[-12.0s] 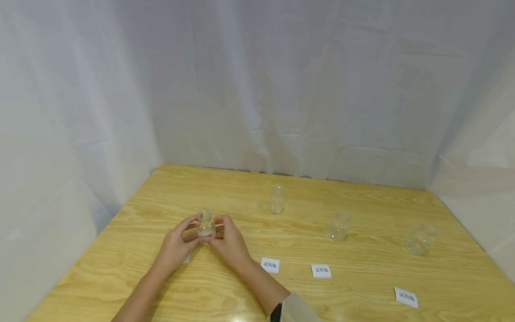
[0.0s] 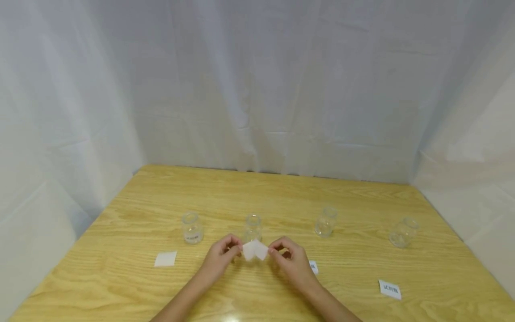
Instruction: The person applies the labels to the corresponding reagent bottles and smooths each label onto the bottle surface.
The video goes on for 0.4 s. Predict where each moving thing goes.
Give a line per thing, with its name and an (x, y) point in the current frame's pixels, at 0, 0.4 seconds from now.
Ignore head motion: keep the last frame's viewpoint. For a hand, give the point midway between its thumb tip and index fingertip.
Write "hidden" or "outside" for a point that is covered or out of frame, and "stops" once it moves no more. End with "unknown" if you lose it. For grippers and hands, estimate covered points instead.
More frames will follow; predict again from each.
left hand: (237, 244) (226, 239)

